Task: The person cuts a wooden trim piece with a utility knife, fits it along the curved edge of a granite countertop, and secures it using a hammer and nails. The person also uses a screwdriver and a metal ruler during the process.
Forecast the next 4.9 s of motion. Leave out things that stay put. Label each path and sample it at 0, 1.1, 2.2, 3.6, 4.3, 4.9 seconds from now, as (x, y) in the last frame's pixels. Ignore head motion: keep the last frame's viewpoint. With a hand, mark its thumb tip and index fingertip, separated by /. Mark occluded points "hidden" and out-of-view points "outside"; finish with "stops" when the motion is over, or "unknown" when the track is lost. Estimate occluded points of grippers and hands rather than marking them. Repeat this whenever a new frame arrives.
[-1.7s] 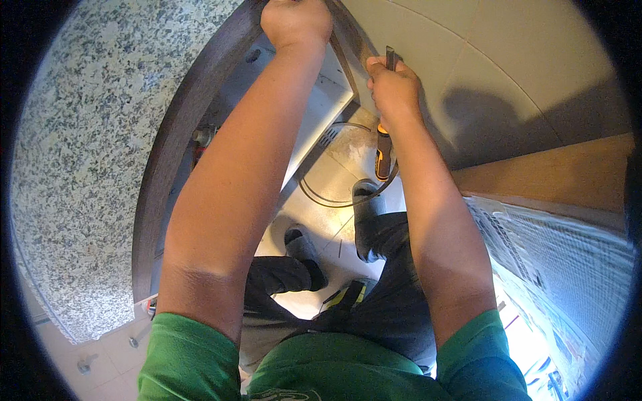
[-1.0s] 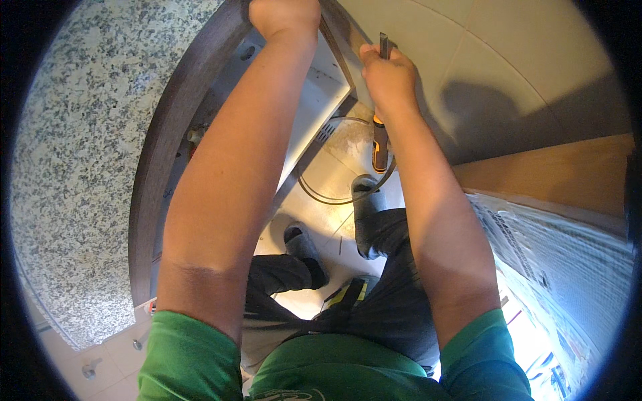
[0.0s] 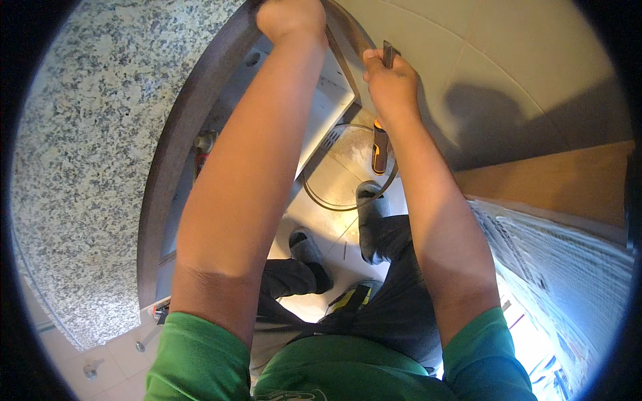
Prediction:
chisel with black and orange handle: (380, 126) (378, 125) (377, 123) (381, 122) (380, 121) (360, 81)
long brown edge trim strip: (389, 181) (389, 175) (388, 172) (392, 167) (397, 172) (399, 164)
left hand: outside (317, 8)/(298, 3) (315, 8)/(307, 14) (313, 7)/(310, 15) (311, 4)/(299, 18) (317, 11)/(312, 20)
right hand: (366, 52)/(367, 57) (362, 50)/(359, 54) (358, 49)/(355, 54) (368, 55)/(364, 52) (364, 57)/(359, 55) (330, 17)/outside

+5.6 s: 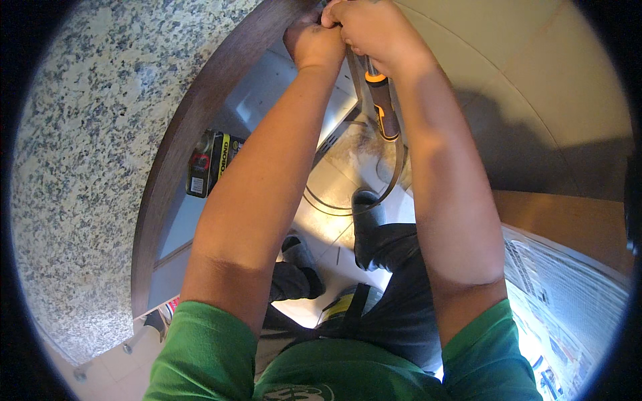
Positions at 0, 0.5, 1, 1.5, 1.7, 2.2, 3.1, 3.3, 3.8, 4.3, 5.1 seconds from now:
chisel with black and orange handle: (374, 77) (370, 82) (369, 77) (365, 80) (363, 77) (366, 76) (372, 75) outside (378, 76) (375, 82) (382, 222)
long brown edge trim strip: (400, 163) (397, 165) (400, 167) (396, 178) (396, 180) (397, 169) (396, 168) (392, 180) (395, 168) (393, 169) (401, 142)
left hand: (343, 10)/(335, 16) (331, 16)/(325, 23) (345, 19)/(332, 18) (342, 20)/(330, 20) (342, 16)/(332, 19) (344, 21)/(332, 21) (346, 25)/(330, 27) (343, 26)/(329, 25) (346, 22)/(335, 20) (343, 29)/(328, 25) (341, 7)/(333, 19)
right hand: (339, 6)/(325, 2) (335, 14)/outside (336, 7)/outside (331, 10)/outside (329, 5)/outside outside (336, 1)/outside (338, 5)/outside (337, 8)/outside (335, 17)/outside (356, 166)/(356, 128)

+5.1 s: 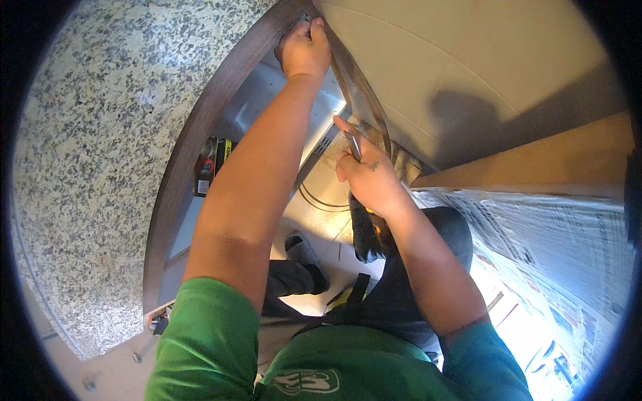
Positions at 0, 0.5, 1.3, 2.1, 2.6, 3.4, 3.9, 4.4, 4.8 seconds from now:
chisel with black and orange handle: (369, 206) (380, 196) (379, 186) (378, 185) (377, 185) (367, 177) (316, 236) (53, 309) hidden
long brown edge trim strip: (384, 135) (373, 106) (372, 112) (377, 115) (381, 113) (312, 205) stops
left hand: (319, 21)/(315, 32) (314, 20)/(312, 29) (314, 24)/(304, 35) (312, 28)/(300, 36) (323, 50)/(304, 17) (324, 121)/(312, 125) (321, 269)/(309, 247) (109, 363)/(91, 333) (58, 338)/(55, 329)
right hand: (341, 157)/(340, 125) (353, 146)/(350, 120) (353, 135)/(350, 125) (352, 135)/(349, 127) (348, 134)/(344, 127) (349, 124)/(340, 124) (315, 154)/(279, 156) unknown

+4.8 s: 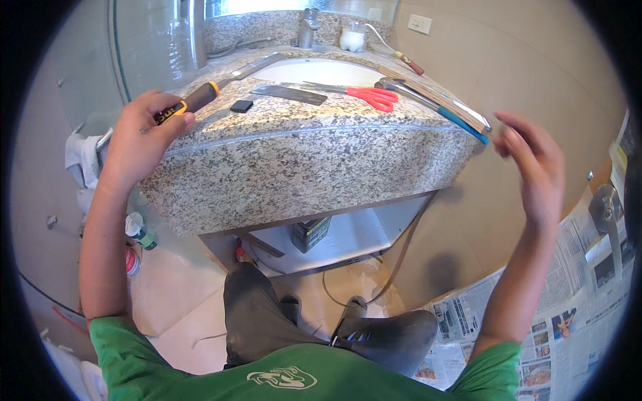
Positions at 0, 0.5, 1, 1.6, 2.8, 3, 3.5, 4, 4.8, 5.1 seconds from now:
chisel with black and orange handle: (219, 85) (227, 58) (168, 96) (170, 163) (188, 160) (186, 158) (181, 129) (229, 93) (238, 96) (236, 96)
small black chisel cap: (241, 105) (241, 105) (251, 103) (280, 41) (257, 56) (254, 61) (277, 43) (315, 86) (315, 95) (314, 94)
long plywood block: (443, 103) (443, 103) (443, 103) (443, 103) (443, 103) (443, 103) (443, 103) (443, 103) (429, 86) (435, 90)
left hand: (193, 117)/(185, 107) (203, 88)/(196, 83) (179, 152)/(179, 141) (199, 212)/(183, 191) (215, 214)/(194, 189) (213, 211)/(193, 186) (201, 183)/(188, 157) (198, 112)/(201, 100) (197, 108)/(203, 90) (205, 115)/(206, 90)
right hand: (515, 141)/(503, 127) (443, 117)/(442, 112) (262, 100)/(263, 94) (299, 34)/(288, 29) (279, 47)/(278, 47) (272, 53)/(270, 48) (311, 23)/(311, 23) (442, 70)/(442, 70) (444, 111)/(443, 106) (445, 108)/(447, 101)

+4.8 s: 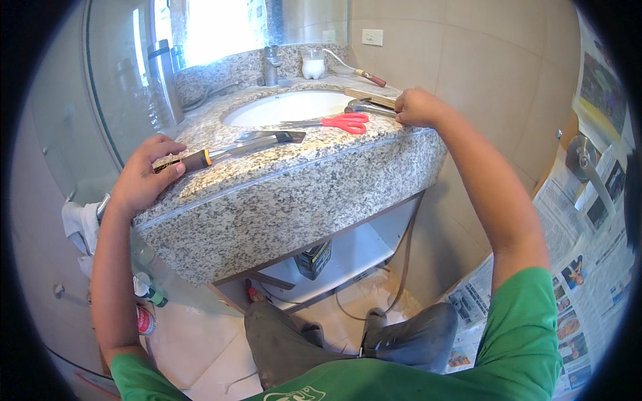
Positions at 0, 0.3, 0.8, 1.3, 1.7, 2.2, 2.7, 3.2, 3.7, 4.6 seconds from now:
chisel with black and orange handle: (219, 153) (219, 155) (223, 152) (229, 151) (261, 150) stops
red-handled scissors: (331, 122) (331, 122) (331, 122) (331, 122) (331, 122) (351, 134) (342, 125) (361, 123) (381, 141) (381, 141)
claw hammer with teal handle: (389, 112) (392, 112) (405, 116) (422, 123) (434, 127) (448, 129) (468, 133) (493, 142) (392, 280) (404, 299)
long plywood block: (383, 100) (391, 102) (403, 104) (419, 108) (426, 110) (440, 112) (459, 114) (484, 122) (481, 129) (482, 215)
left hand: (181, 169)/(181, 151) (190, 176)/(186, 151) (191, 176)/(187, 152) (191, 176)/(189, 152) (318, 169)/(335, 139) (358, 142)/(363, 128) (350, 133)/(341, 130) (360, 133)/(351, 127) (414, 114)/(418, 93) (488, 218)/(505, 201)
right hand: (401, 119)/(400, 114) (402, 115)/(402, 109) (399, 117)/(400, 111) (403, 117)/(403, 112) (415, 121)/(415, 118) (414, 123)/(415, 121) (416, 126)/(420, 125) (441, 140)/(445, 137) (397, 284)/(391, 290) (405, 296)/(399, 300)

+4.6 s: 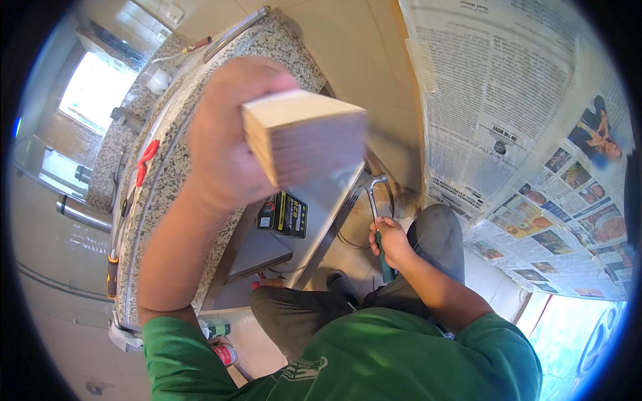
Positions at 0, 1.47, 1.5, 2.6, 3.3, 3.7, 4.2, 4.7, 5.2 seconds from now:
claw hammer with teal handle: (377, 223) (379, 227) (379, 228) (396, 171) (400, 174) (400, 170) (397, 197) (369, 210) (368, 212)
long plywood block: (296, 130) (370, 119) (371, 121) (381, 98) (381, 100) (382, 101) (381, 107) (397, 112) (399, 112)
left hand: (307, 128)/(298, 83) (387, 141)/(397, 127) (387, 140)/(397, 127) (406, 113)/(416, 105) (404, 118)/(414, 107) (403, 119)/(412, 109) (401, 128)/(409, 116) (397, 124)/(408, 113) (394, 114)/(401, 105)
right hand: (376, 220)/(371, 228) (371, 221)/(372, 229) (371, 220)/(371, 228) (403, 155)/(396, 160) (409, 156)/(399, 165) (408, 152)/(400, 160) (403, 180)/(397, 188) (365, 198)/(364, 205) (363, 198)/(364, 206)

